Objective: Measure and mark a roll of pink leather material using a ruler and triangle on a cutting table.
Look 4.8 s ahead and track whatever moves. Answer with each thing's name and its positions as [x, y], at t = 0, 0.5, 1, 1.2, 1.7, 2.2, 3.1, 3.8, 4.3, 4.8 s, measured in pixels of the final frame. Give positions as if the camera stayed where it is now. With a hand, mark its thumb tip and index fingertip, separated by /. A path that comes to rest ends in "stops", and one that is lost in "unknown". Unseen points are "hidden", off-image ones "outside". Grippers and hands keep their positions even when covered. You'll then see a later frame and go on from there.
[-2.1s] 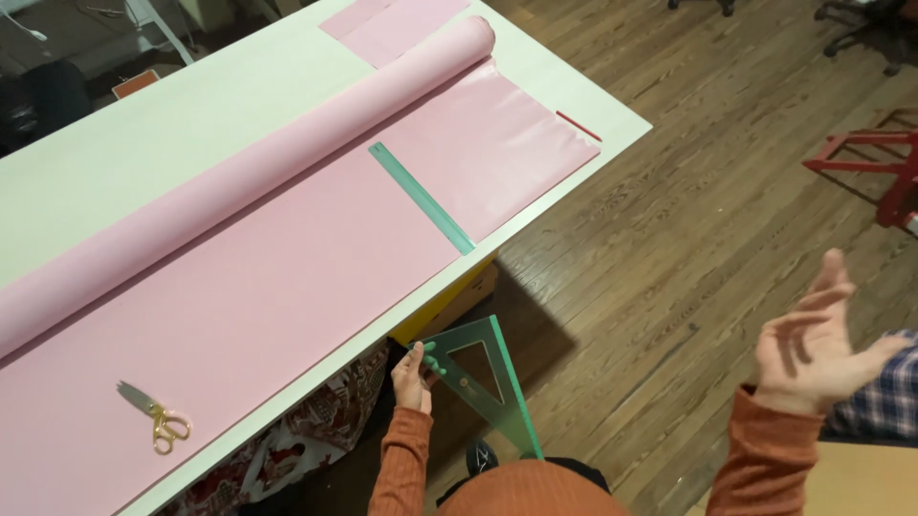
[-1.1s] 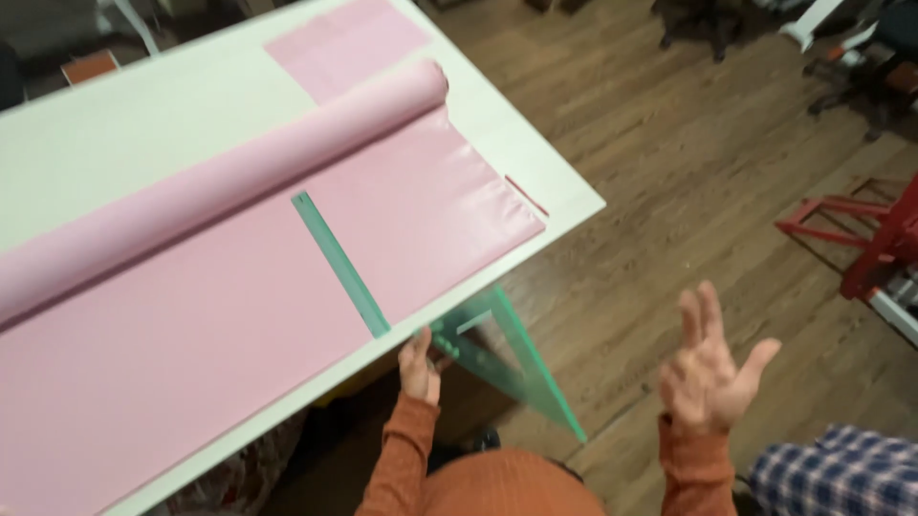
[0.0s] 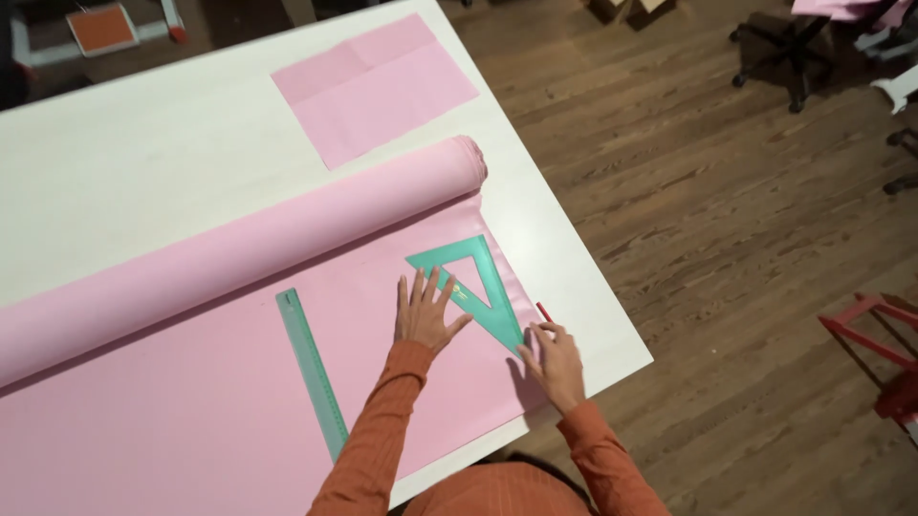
red pencil: [552, 324] [546, 317] [557, 297] [559, 297] [566, 288] [587, 281] [508, 225] [515, 243] [585, 329] [605, 345]
left hand: [471, 320]/[451, 277] [480, 309]/[449, 258] [479, 305]/[447, 257] [479, 307]/[448, 258] [482, 308]/[451, 256] [484, 307]/[450, 255] [488, 310]/[453, 255] [489, 310]/[459, 255] [495, 312]/[464, 258] [502, 313]/[474, 257]
right hand: [521, 347]/[534, 323] [546, 336]/[556, 332] [555, 325]/[558, 326] [558, 327]/[560, 328] [562, 317]/[565, 317] [575, 300]/[577, 302] [497, 235]/[499, 234] [500, 261]/[504, 258] [563, 358]/[565, 350] [567, 360]/[573, 352]

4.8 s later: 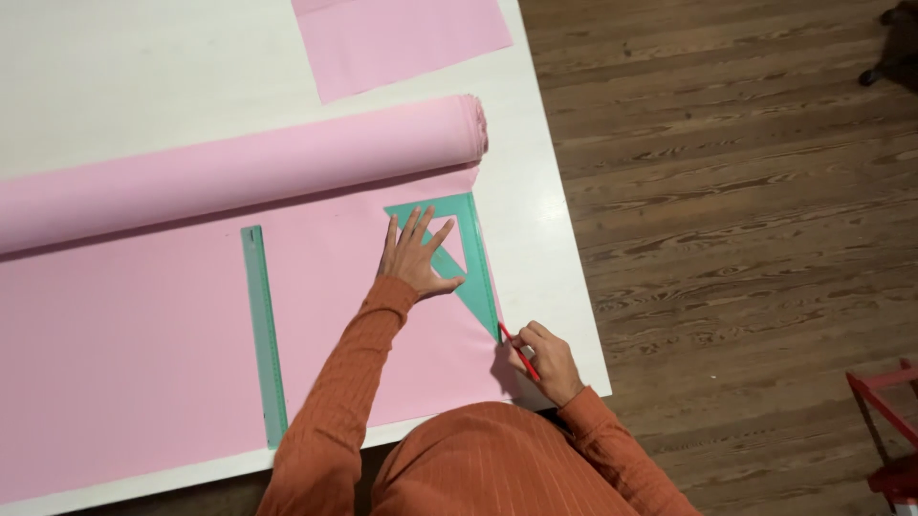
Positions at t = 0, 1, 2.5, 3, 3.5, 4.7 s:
green triangle set square: [452, 248] [460, 250] [456, 250] [456, 250] [454, 247] [370, 267]
green straight ruler: [264, 335] [264, 335] [264, 335] [264, 335] [264, 335] [281, 297]
red pencil: [519, 353] [523, 231] [518, 254] [515, 261] [558, 352] [483, 288]
left hand: [462, 283]/[452, 218] [461, 282]/[458, 222] [481, 319]/[472, 242] [483, 315]/[472, 239] [481, 314]/[471, 238] [302, 351]/[276, 333]
right hand: [507, 350]/[517, 344] [511, 233]/[511, 228] [507, 255]/[512, 253] [504, 259]/[512, 258] [543, 352]/[550, 351] [488, 292]/[485, 277]

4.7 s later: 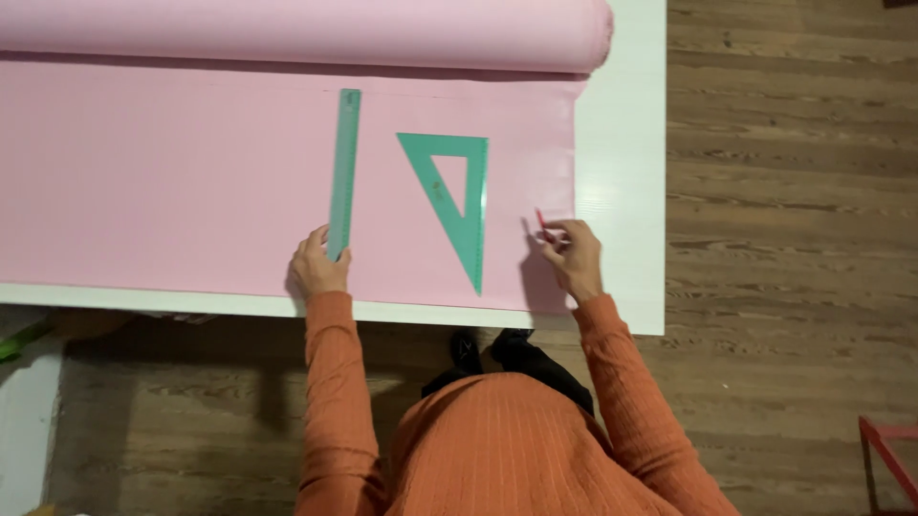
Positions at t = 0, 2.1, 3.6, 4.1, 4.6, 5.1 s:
green straight ruler: [343, 193] [312, 194] stops
red pencil: [546, 234] [383, 214] stops
gold-handled scissors: hidden hidden [581, 370] [553, 354] [545, 343] [554, 338]
right hand: [545, 243]/[547, 226] [320, 278]/[323, 276] [585, 382]/[550, 376] [556, 363]/[542, 391] [540, 361]/[532, 376] [548, 355]/[536, 363]

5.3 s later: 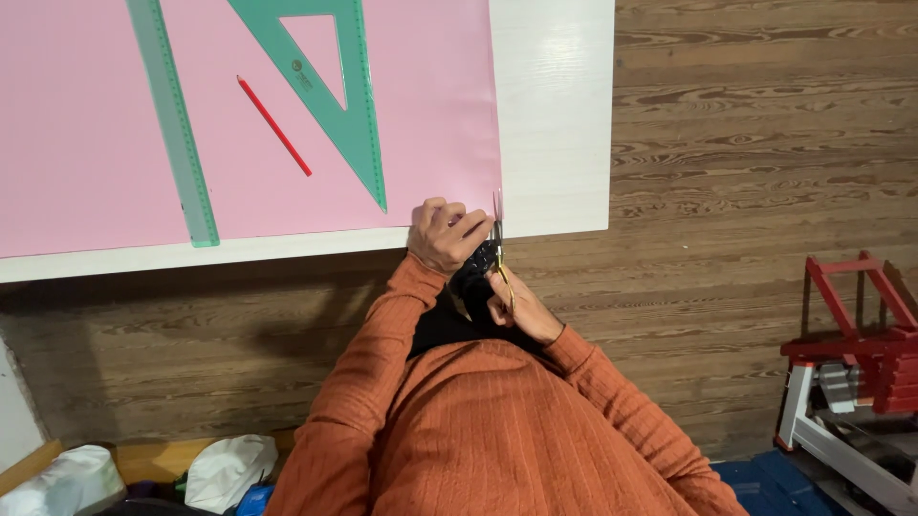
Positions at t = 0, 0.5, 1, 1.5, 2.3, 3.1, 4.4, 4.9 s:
gold-handled scissors: [499, 255] [500, 255] [502, 245] [500, 243] [502, 233] [500, 218] [494, 191] [497, 175]
left hand: [484, 231]/[485, 217] [487, 231]/[486, 215] [486, 232]/[487, 216] [486, 234]/[487, 217] [484, 232]/[487, 217] [485, 230]/[486, 214] [489, 243]/[484, 221] [485, 239]/[471, 236]
right hand: [494, 275]/[485, 283] [494, 276]/[487, 284] [498, 265]/[490, 277] [492, 266]/[489, 277] [491, 252]/[478, 245] [490, 242]/[479, 243] [491, 210]/[479, 227] [492, 192]/[478, 211]

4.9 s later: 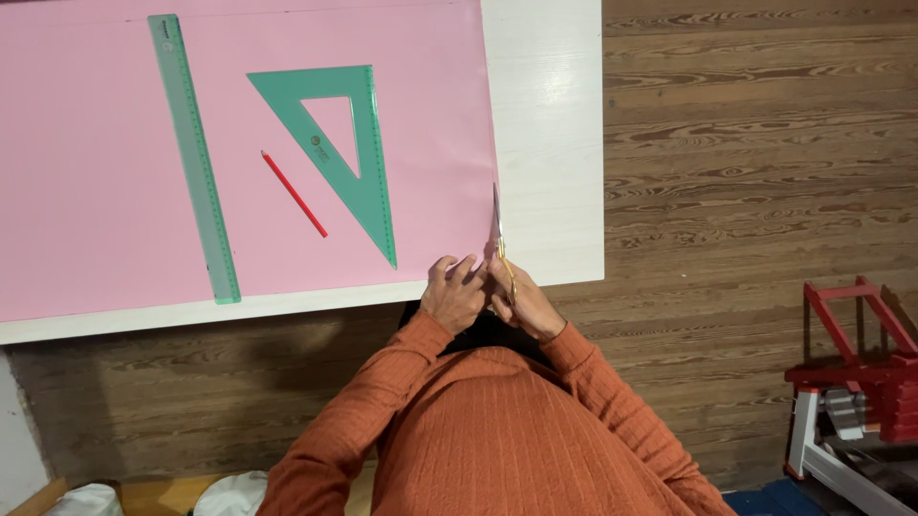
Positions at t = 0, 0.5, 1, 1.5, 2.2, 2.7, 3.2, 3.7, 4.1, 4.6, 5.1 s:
gold-handled scissors: [499, 242] [498, 218] [490, 188] [483, 158] [482, 113] [480, 78] [520, 36] [560, 154] [533, 180] [491, 210] [491, 210]
thin pink leather strip: hidden hidden hidden hidden hidden hidden [486, 157] [486, 157] [491, 178] [538, 294] [671, 264]
left hand: [488, 297]/[474, 294] [489, 297]/[480, 291] [496, 292]/[487, 281] [496, 291]/[490, 264] [495, 288]/[493, 257] [492, 288]/[492, 257] [490, 286]/[492, 257] [494, 236]/[498, 206] [484, 199]/[491, 192] [524, 294]/[522, 265] [450, 339]/[447, 308]
right hand: [495, 260]/[482, 275] [496, 233]/[490, 259] [488, 205]/[480, 230] [482, 175]/[476, 201] [478, 129]/[478, 162] [474, 95]/[478, 132] [509, 58]/[505, 90] [546, 184]/[547, 183] [529, 204]/[543, 185] [542, 275]/[525, 259] [649, 219]/[646, 217]

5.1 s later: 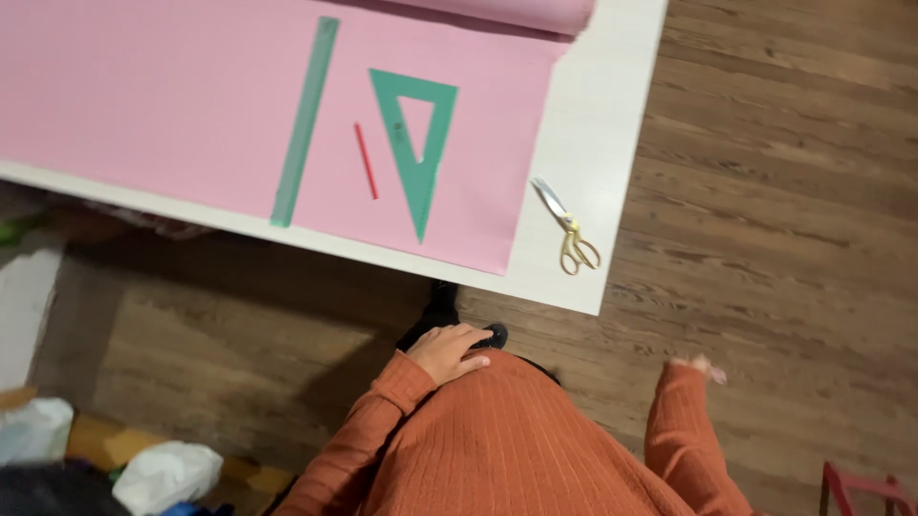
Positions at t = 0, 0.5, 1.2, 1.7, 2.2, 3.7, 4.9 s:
green triangle set square: [416, 133] [416, 133] [416, 133] [439, 156] [487, 163] [494, 91] [494, 91]
green straight ruler: [304, 122] [304, 122] [304, 122] [325, 133] [319, 123] [408, 174] [446, 151]
red pencil: [366, 161] [366, 161] [366, 161] [366, 161] [366, 161] [484, 168] [519, 149]
left hand: [488, 359]/[492, 332] [491, 356]/[490, 329] [438, 277]/[448, 264] [341, 192]/[354, 170] [351, 187]/[355, 163] [406, 210]/[397, 177] [437, 215]/[434, 178]
right hand: [700, 326]/[696, 324] [675, 217]/[637, 219] [704, 252]/[693, 252] [441, 233]/[446, 211] [489, 227]/[489, 194] [495, 188]/[498, 180] [532, 148]/[536, 118]

